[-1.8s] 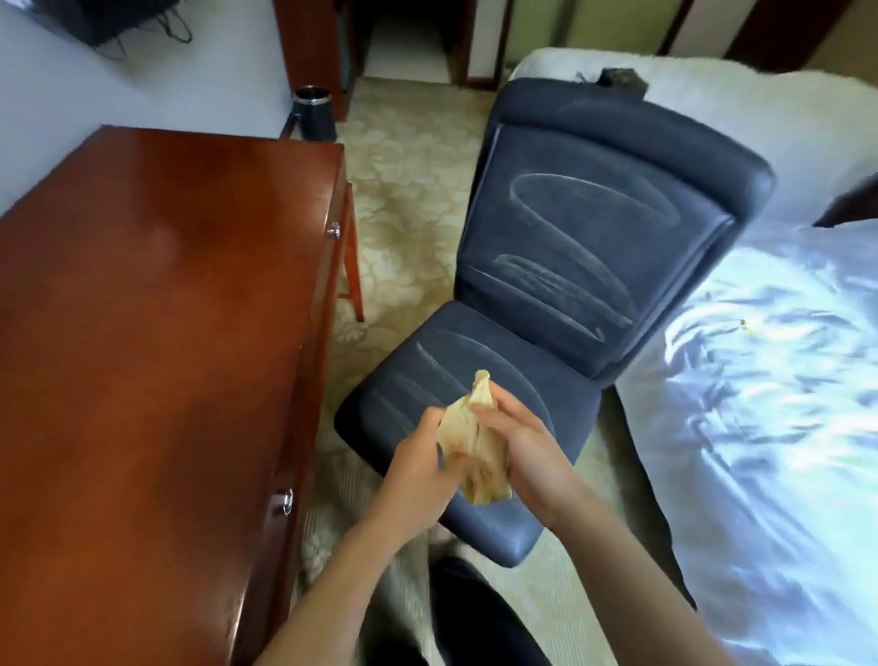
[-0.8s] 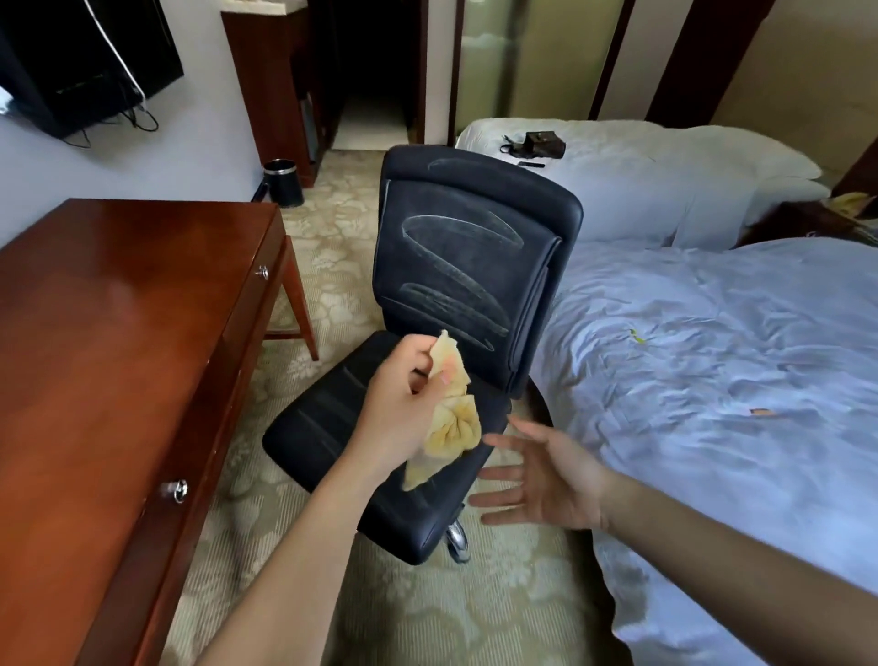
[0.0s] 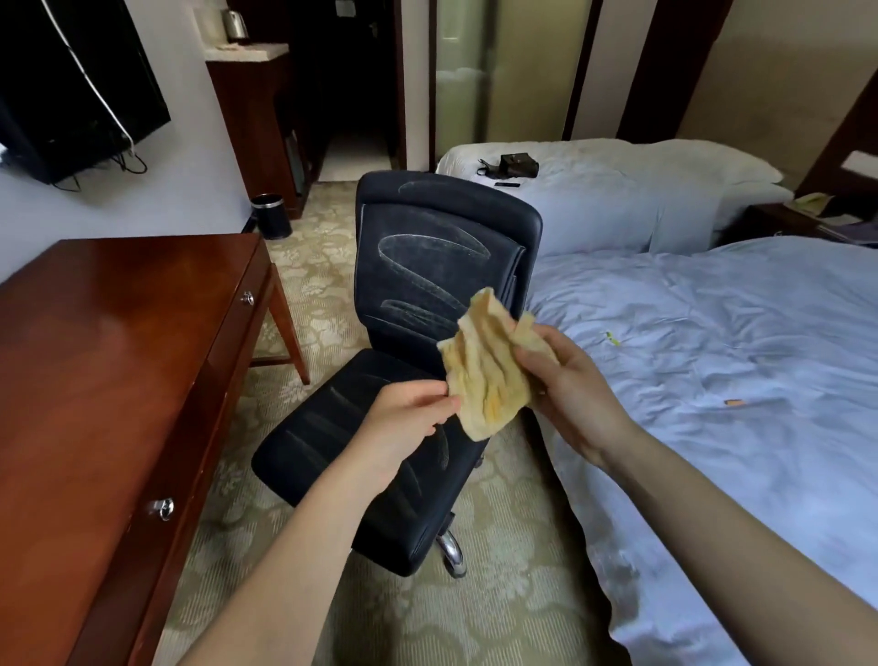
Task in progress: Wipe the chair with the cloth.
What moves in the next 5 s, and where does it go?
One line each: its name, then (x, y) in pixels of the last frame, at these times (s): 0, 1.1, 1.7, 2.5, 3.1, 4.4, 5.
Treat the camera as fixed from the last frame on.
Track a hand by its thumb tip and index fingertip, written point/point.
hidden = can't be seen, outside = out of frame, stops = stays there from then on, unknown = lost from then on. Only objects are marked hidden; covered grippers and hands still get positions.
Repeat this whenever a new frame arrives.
yellow cloth: (490, 364) (383, 385) (331, 393) (373, 476) (424, 442) (365, 500) (358, 495)
black leather swivel chair: (409, 373) (409, 373) (409, 373) (409, 373) (409, 398) (391, 416) (398, 407)
left hand: (456, 399)/(466, 385) (294, 349)/(329, 358) (297, 362)/(316, 371) (372, 447)/(368, 428) (339, 475)/(317, 462) (317, 505)/(322, 489) (293, 486)/(271, 477)
right hand: (517, 345)/(504, 331) (415, 356)/(418, 309) (368, 390)/(356, 371) (363, 461)/(356, 446) (430, 434)/(418, 432) (340, 528)/(343, 503) (350, 520)/(343, 498)

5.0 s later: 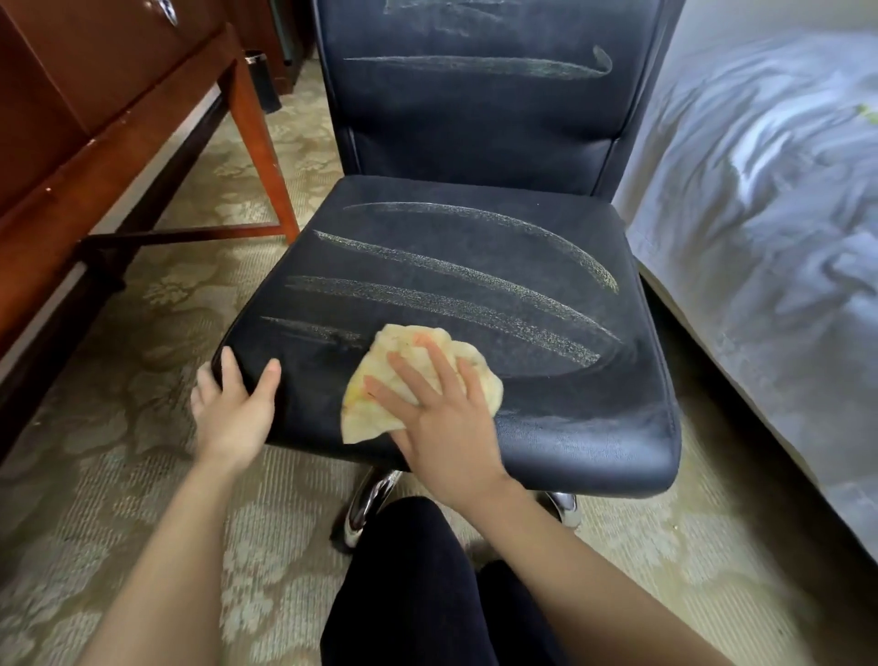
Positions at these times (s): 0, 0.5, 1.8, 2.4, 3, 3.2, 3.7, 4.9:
yellow cloth: (416, 378) (658, 370) (468, 387) (409, 320) (443, 438) (405, 388) (353, 335) (391, 457)
black leather swivel chair: (466, 247) (441, 239) (432, 256) (438, 240) (440, 242) stops
left hand: (271, 359)/(226, 346) (287, 423)/(267, 411) (300, 371)/(303, 348) (306, 372)/(310, 348) (314, 379)/(310, 340) (352, 401)/(316, 349) (367, 510)/(308, 378) (314, 404)/(328, 356)
right hand: (400, 429)/(382, 384) (624, 390)/(634, 351) (461, 424)/(433, 377) (375, 350)/(361, 320) (446, 482)/(403, 458) (405, 410)/(367, 389) (340, 359)/(316, 337) (387, 510)/(346, 463)

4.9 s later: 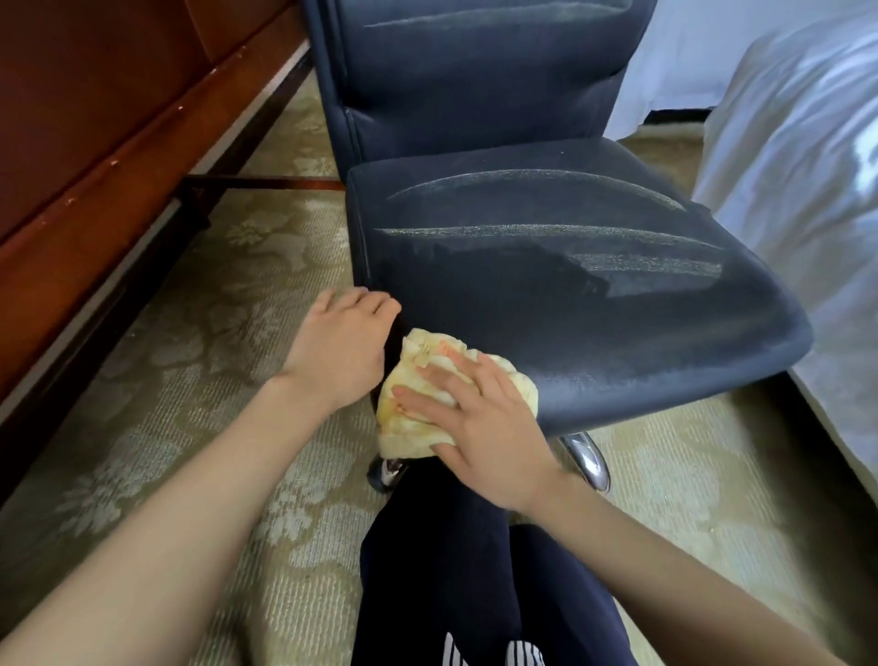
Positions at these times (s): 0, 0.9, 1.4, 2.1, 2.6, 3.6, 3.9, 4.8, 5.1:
yellow cloth: (446, 391) (697, 284) (554, 313) (657, 350) (676, 308) (722, 360) (703, 290) (606, 325) (587, 373)
black leather swivel chair: (514, 209) (513, 199) (516, 192) (531, 197) (528, 202) (528, 207) (529, 200) (536, 199) (551, 203)
left hand: (382, 331)/(399, 291) (544, 333)/(531, 284) (481, 305)/(499, 272) (533, 315)/(499, 270) (533, 317)/(496, 281) (521, 319)/(489, 278) (527, 319)/(493, 282) (499, 312)/(475, 276) (487, 308)/(468, 270)
right hand: (436, 438)/(404, 389) (671, 265)/(679, 252) (517, 336)/(510, 299) (646, 348)/(645, 314) (642, 308)/(648, 286) (722, 357)/(723, 321) (694, 279)/(686, 270) (588, 355)/(560, 315) (578, 403)/(537, 367)

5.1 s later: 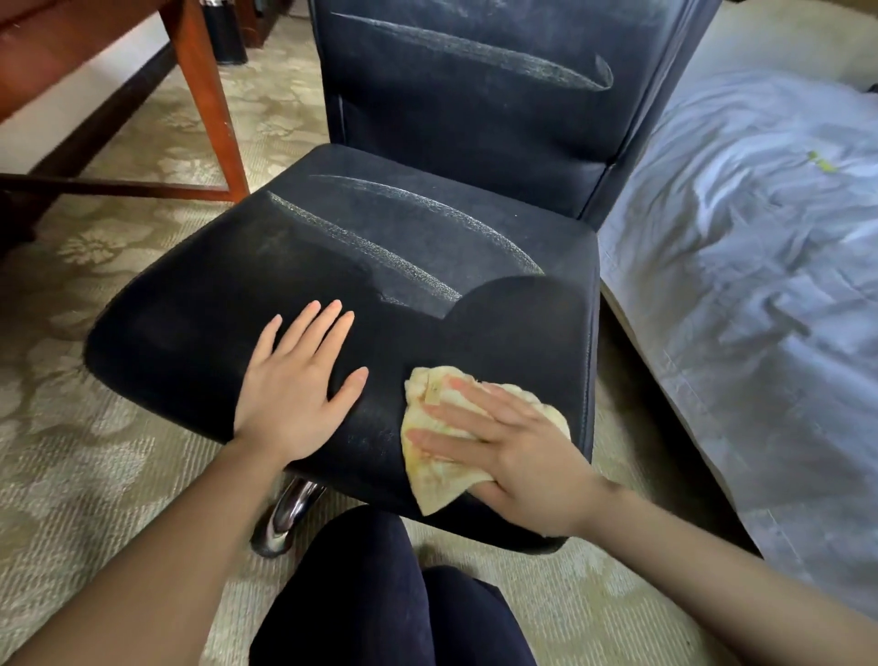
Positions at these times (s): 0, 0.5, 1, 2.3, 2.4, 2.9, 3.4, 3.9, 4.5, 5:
yellow cloth: (469, 433) (417, 285) (406, 267) (515, 280) (509, 281) (439, 352) (555, 348) (587, 324) (477, 416) (602, 314)
black leather swivel chair: (425, 244) (414, 243) (407, 236) (430, 242) (431, 243) (440, 250) (446, 250) (440, 257) (445, 259) (451, 259)
left hand: (360, 364)/(340, 316) (356, 364)/(337, 316) (355, 365)/(338, 317) (303, 349)/(313, 303) (297, 349)/(309, 293) (360, 318)/(362, 269) (435, 362)/(417, 307) (432, 370)/(417, 319) (410, 369)/(403, 319) (406, 369)/(402, 322)
right hand: (461, 468)/(417, 431) (401, 289)/(377, 267) (396, 282)/(375, 251) (498, 272)/(485, 256) (490, 276)/(476, 263) (413, 364)/(387, 333) (555, 362)/(547, 327) (578, 331)/(584, 303) (472, 450)/(463, 395) (588, 306)/(586, 283)

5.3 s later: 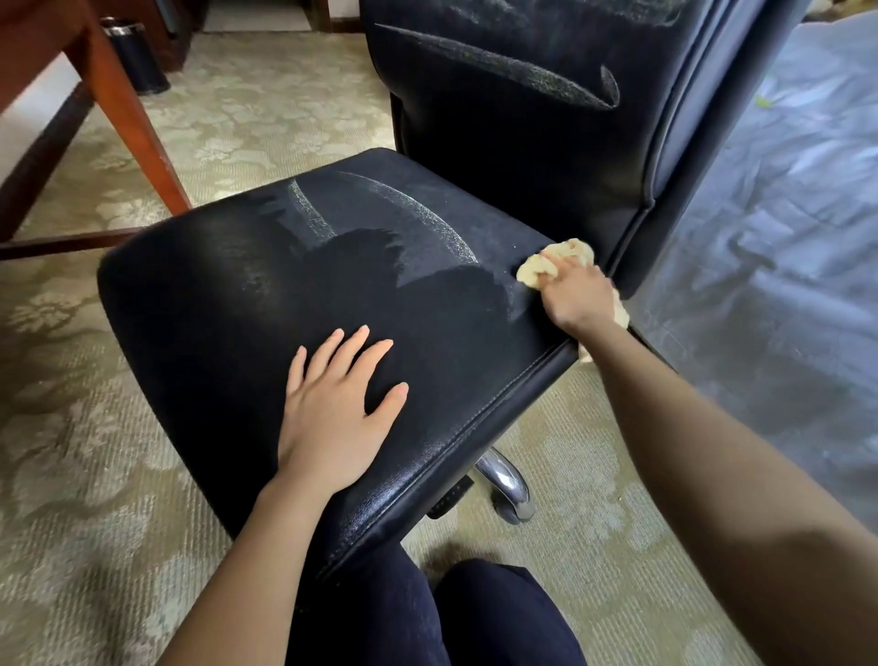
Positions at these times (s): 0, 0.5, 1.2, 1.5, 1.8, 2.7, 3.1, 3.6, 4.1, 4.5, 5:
yellow cloth: (567, 279) (421, 413) (542, 321) (522, 277) (412, 281) (588, 310) (576, 266) (499, 256) (344, 307) (307, 413) (495, 391)
black leather swivel chair: (428, 258) (437, 263) (437, 264) (439, 266) (435, 262) (449, 252) (430, 246) (401, 241) (385, 244) (391, 245) (364, 255)
left hand: (398, 376)/(387, 331) (354, 371)/(330, 307) (323, 370)/(308, 309) (327, 368)/(309, 310) (337, 368)/(313, 309) (368, 349)/(347, 303) (407, 349)/(372, 307) (465, 356)/(415, 310) (188, 359)/(136, 331) (143, 394)/(84, 380) (240, 463)/(136, 454)
right hand: (550, 275)/(546, 262) (403, 451)/(366, 407) (532, 296)/(530, 273) (497, 268)/(498, 245) (383, 286)/(373, 262) (576, 291)/(571, 264) (560, 257)/(554, 236) (471, 256)/(454, 240) (291, 326)/(271, 304) (271, 472)/(232, 420) (455, 411)/(444, 361)

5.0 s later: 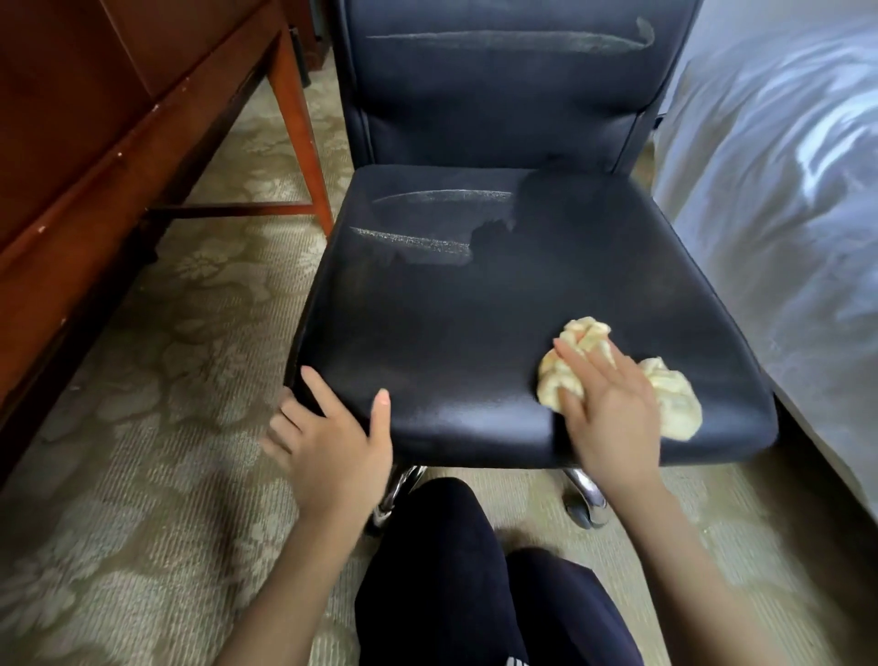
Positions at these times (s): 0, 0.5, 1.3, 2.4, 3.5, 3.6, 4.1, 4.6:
yellow cloth: (610, 378) (613, 367) (572, 438) (532, 281) (710, 381) (650, 379) (519, 274) (511, 272)
black leather swivel chair: (508, 233) (470, 244) (435, 270) (412, 246) (428, 264) (431, 265) (433, 259) (430, 251)
left hand: (377, 396)/(300, 373) (530, 540)/(456, 477) (436, 395)/(390, 322) (462, 400)/(424, 346) (456, 333)/(401, 291) stops
right hand: (566, 390)/(562, 343) (574, 365)/(562, 325) (533, 459)/(505, 408) (491, 285)/(477, 260) (664, 392)/(670, 344) (601, 385)/(603, 331) (475, 273)/(464, 242) (467, 284)/(452, 247)

